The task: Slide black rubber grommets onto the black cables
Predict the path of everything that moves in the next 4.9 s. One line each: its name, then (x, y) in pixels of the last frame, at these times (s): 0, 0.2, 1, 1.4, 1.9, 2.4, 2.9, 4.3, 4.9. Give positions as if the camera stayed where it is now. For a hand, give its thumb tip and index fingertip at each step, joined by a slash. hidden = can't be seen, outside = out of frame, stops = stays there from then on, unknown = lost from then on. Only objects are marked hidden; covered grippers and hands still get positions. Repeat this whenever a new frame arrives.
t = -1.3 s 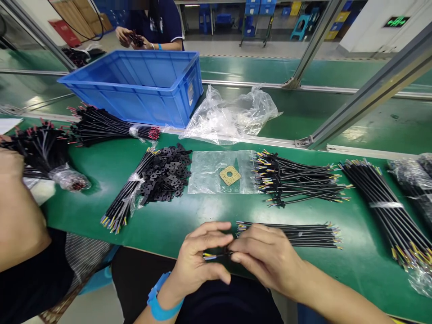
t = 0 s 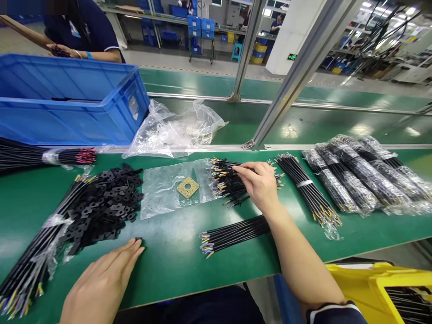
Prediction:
black cable with colored wire ends: hidden hidden (237, 215) (225, 205) (227, 206) (229, 209) (205, 224) (208, 237) (210, 251)
black rubber grommet: (140, 241) (137, 241) (154, 246) (155, 246) (156, 248) (159, 247) (156, 237) (174, 254) (183, 262)
left hand: (138, 258)/(141, 245) (136, 247)/(136, 236) (153, 251)/(153, 242) (153, 252)/(151, 245) (154, 253)/(153, 246) (158, 252)/(155, 246) (155, 238)/(156, 233) (173, 259)/(172, 253) (184, 262)/(185, 261)
right hand: (241, 170)/(234, 167) (235, 185)/(228, 184) (218, 219)/(221, 221) (207, 202)/(206, 202) (207, 203)/(198, 198) (208, 201)/(194, 195) (200, 231)/(178, 230) (194, 250)/(184, 252) (186, 261)/(185, 264)

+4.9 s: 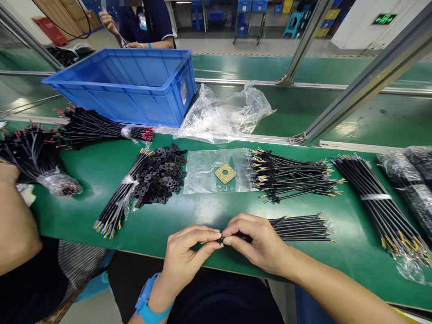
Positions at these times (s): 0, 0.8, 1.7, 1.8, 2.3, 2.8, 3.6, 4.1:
black cable with colored wire ends: (247, 238) (274, 222) hidden hidden hidden hidden hidden hidden
black rubber grommet: (221, 239) (243, 217) hidden hidden hidden hidden hidden hidden
black cable with colored wire ends: hidden hidden hidden hidden (272, 211) (260, 202) (251, 214) (248, 235)
black rubber grommet: hidden hidden (190, 215) (190, 213) (201, 224) (205, 231) (192, 223) (194, 231)
left hand: (221, 240)/(223, 238) (167, 201)/(154, 182) (192, 216)/(190, 208) (194, 216)/(190, 204) (192, 228)/(198, 225) (190, 239)/(205, 233) (186, 228)/(192, 216) (191, 236)/(197, 220)
right hand: (225, 239)/(223, 241) (253, 218)/(247, 212) (259, 221)/(257, 223) (259, 220)/(256, 223) (254, 209)/(255, 216) (244, 193)/(231, 184) (244, 213)/(226, 208) (245, 233)/(220, 228)

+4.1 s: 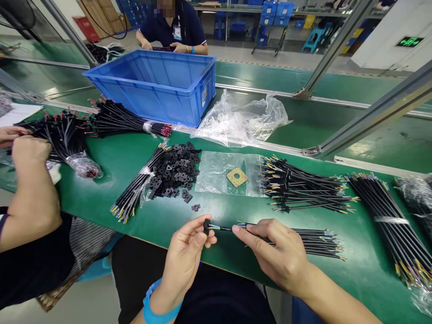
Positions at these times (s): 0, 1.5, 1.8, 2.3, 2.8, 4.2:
black cable with colored wire ends: (260, 237) (260, 253) (257, 254) (262, 267) (263, 265) (266, 247)
black rubber grommet: (207, 226) (213, 245) (218, 250) (227, 264) (230, 260) (237, 242)
left hand: (206, 230)/(209, 216) (219, 248)/(220, 235) (228, 257)/(228, 240) (231, 276)/(235, 254) (239, 270)/(242, 248) (202, 221)/(201, 206)
right hand: (256, 235)/(234, 225) (244, 245)/(237, 242) (245, 254)/(235, 248) (240, 264)/(236, 265) (237, 260)/(236, 272) (248, 244)/(242, 240)

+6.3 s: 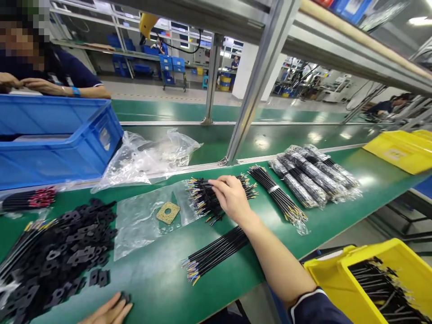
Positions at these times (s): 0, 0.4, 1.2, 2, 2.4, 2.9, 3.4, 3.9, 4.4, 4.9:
black cable with colored wire ends: hidden hidden (218, 230) (211, 234) (199, 238) (186, 266) (191, 267) (197, 276) (197, 283) (202, 257)
black rubber grommet: hidden hidden (132, 283) (125, 293) (121, 284) (123, 290) (132, 293) (156, 296) (165, 298) (173, 266)
right hand: (212, 189)/(206, 185) (206, 251)/(210, 250) (197, 235)/(190, 234) (194, 227)/(181, 221) (189, 238)/(169, 237) (188, 275)/(165, 274) (186, 275)/(164, 279) (179, 285)/(173, 283) (171, 299)/(170, 300) (187, 258)/(184, 257)

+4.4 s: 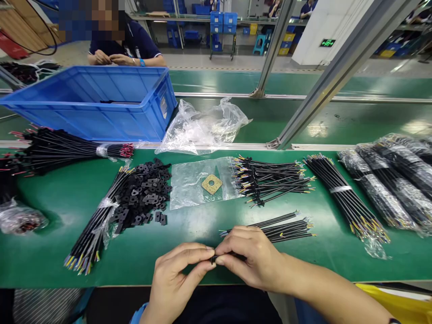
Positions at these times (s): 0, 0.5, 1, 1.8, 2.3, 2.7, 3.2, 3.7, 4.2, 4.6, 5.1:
black cable with colored wire ends: (240, 257) (250, 237) (277, 172) hidden hidden hidden hidden hidden hidden hidden hidden
black rubber grommet: (214, 258) (225, 236) (256, 168) hidden hidden hidden hidden hidden hidden hidden hidden
black cable with colored wire ends: hidden hidden hidden (257, 224) (253, 209) (250, 207) (236, 240) (236, 249) (235, 257) (234, 240) (241, 260)
black rubber grommet: hidden hidden hidden (170, 230) (178, 232) (181, 233) (185, 236) (184, 240) (191, 243) (192, 257) (204, 257)
left hand: (213, 257)/(216, 256) (163, 227)/(158, 210) (158, 223)/(163, 215) (176, 234)/(169, 224) (177, 236)/(177, 228) (182, 236)/(178, 231) (184, 239)/(182, 231) (185, 242)/(183, 234) (191, 246)/(188, 239) (196, 256)/(192, 250) (204, 259)/(203, 257)
right hand: (216, 260)/(215, 259) (235, 232)/(232, 231) (265, 175)/(259, 172) (242, 223)/(243, 226) (232, 199)/(224, 196) (233, 201)/(220, 193) (226, 236)/(211, 230) (230, 246)/(210, 245) (227, 247)/(209, 251) (227, 243)/(212, 241) (220, 262)/(216, 260)

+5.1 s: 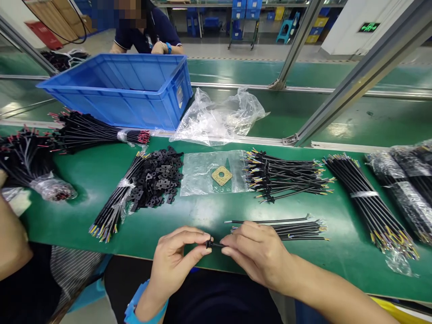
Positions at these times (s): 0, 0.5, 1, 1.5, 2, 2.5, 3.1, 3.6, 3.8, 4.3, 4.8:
black cable with colored wire ends: (246, 250) (243, 257) (262, 232) (294, 163) hidden hidden hidden hidden hidden hidden hidden
black rubber grommet: (210, 242) (217, 253) (238, 228) (269, 159) hidden hidden hidden hidden hidden hidden hidden
black cable with colored wire ends: hidden hidden hidden hidden (266, 222) (258, 207) (263, 204) (249, 212) (239, 221) (237, 223) (242, 234)
black rubber grommet: hidden hidden hidden (171, 201) (168, 208) (184, 221) (185, 220) (190, 221) (190, 221) (191, 222) (207, 233)
left hand: (210, 244)/(210, 242) (217, 253)/(220, 250) (174, 211)/(166, 193) (165, 209)/(167, 204) (173, 214)/(167, 204) (184, 226)/(185, 227) (181, 223)/(187, 217) (186, 224)/(190, 215) (185, 223)/(190, 214) (186, 224)/(191, 217) (210, 236)/(205, 230)
right hand: (225, 249)/(222, 246) (221, 255)/(220, 257) (248, 226)/(240, 221) (283, 166)/(277, 157) (251, 222)/(253, 225) (240, 201)/(231, 196) (244, 198)/(232, 187) (241, 211)/(223, 203) (238, 223)/(218, 217) (236, 226)/(218, 220) (233, 236)/(220, 229)

